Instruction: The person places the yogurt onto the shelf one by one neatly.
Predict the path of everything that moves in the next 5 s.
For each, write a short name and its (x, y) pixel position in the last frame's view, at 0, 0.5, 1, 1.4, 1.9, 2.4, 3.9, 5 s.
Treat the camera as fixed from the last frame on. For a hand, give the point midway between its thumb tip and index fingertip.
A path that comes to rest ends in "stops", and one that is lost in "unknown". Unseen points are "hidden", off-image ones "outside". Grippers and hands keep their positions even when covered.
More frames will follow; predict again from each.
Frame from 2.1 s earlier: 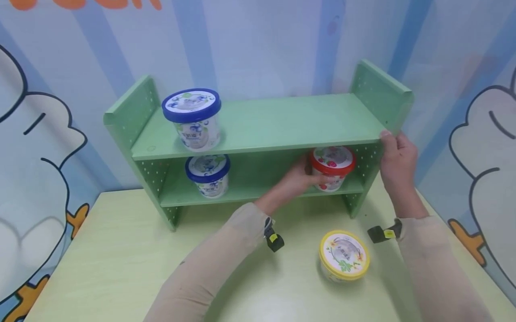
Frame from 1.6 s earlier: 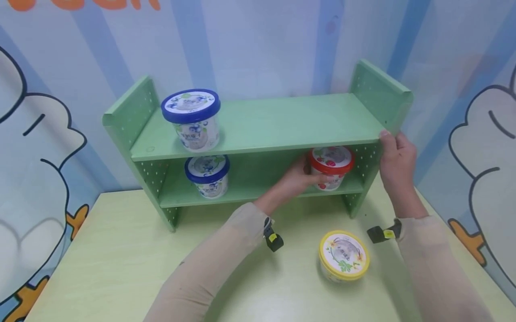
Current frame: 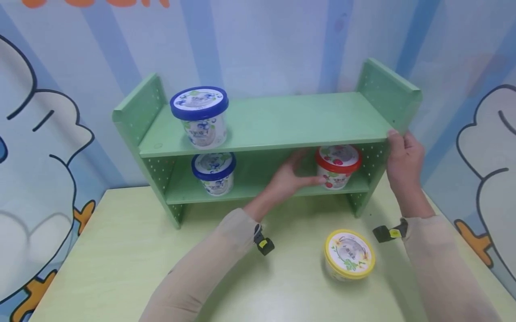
left hand: (311, 162) (303, 168) (301, 177) (307, 186) (313, 199) (319, 214) (327, 235) (332, 246)

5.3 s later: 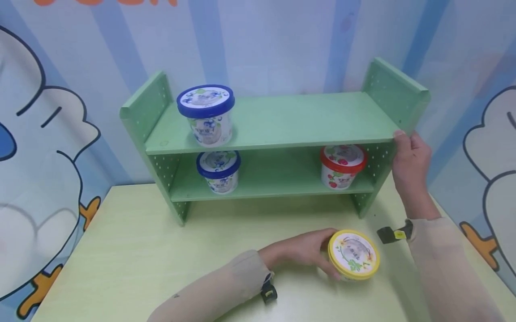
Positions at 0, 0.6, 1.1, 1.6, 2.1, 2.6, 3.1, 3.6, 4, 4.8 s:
yogurt cup with yellow lid: (353, 256) (353, 256) (351, 251) (347, 246) (344, 240) (344, 235) (346, 229) (347, 227) (349, 225) (348, 213)
left hand: (336, 248) (336, 248) (334, 242) (332, 238) (328, 231) (328, 226) (328, 221) (329, 219) (330, 215) (329, 205)

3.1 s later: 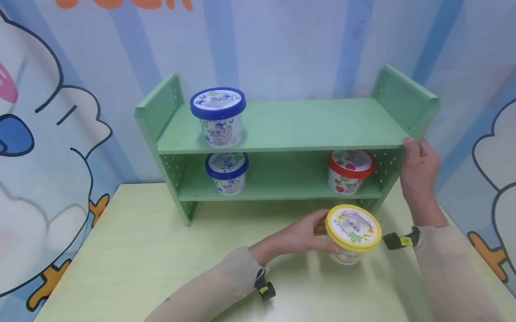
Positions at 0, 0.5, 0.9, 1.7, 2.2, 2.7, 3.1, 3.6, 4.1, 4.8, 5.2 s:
yogurt cup with yellow lid: (352, 233) (353, 232) (356, 229) (356, 218) (353, 209) (353, 205) (352, 201) (353, 194) (354, 188) (359, 174) (359, 166)
left hand: (334, 225) (335, 223) (337, 219) (336, 209) (333, 202) (334, 199) (333, 197) (334, 191) (335, 185) (339, 171) (337, 162)

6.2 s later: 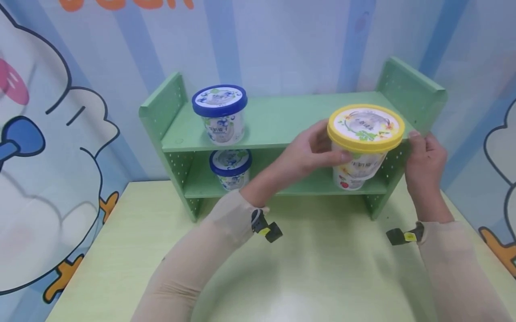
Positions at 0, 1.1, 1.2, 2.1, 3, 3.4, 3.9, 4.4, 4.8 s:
yogurt cup with yellow lid: (364, 141) (367, 117) (364, 114) (363, 108) stops
left hand: (342, 140) (346, 115) (345, 113) (347, 107) (352, 110) (352, 109) (350, 109) (348, 109) (342, 107)

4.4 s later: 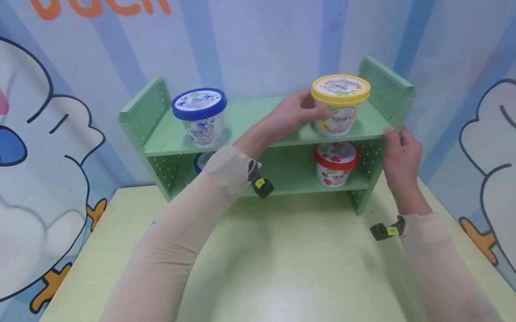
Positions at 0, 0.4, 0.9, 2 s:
left hand: (326, 108) (321, 106) (306, 114) (282, 157)

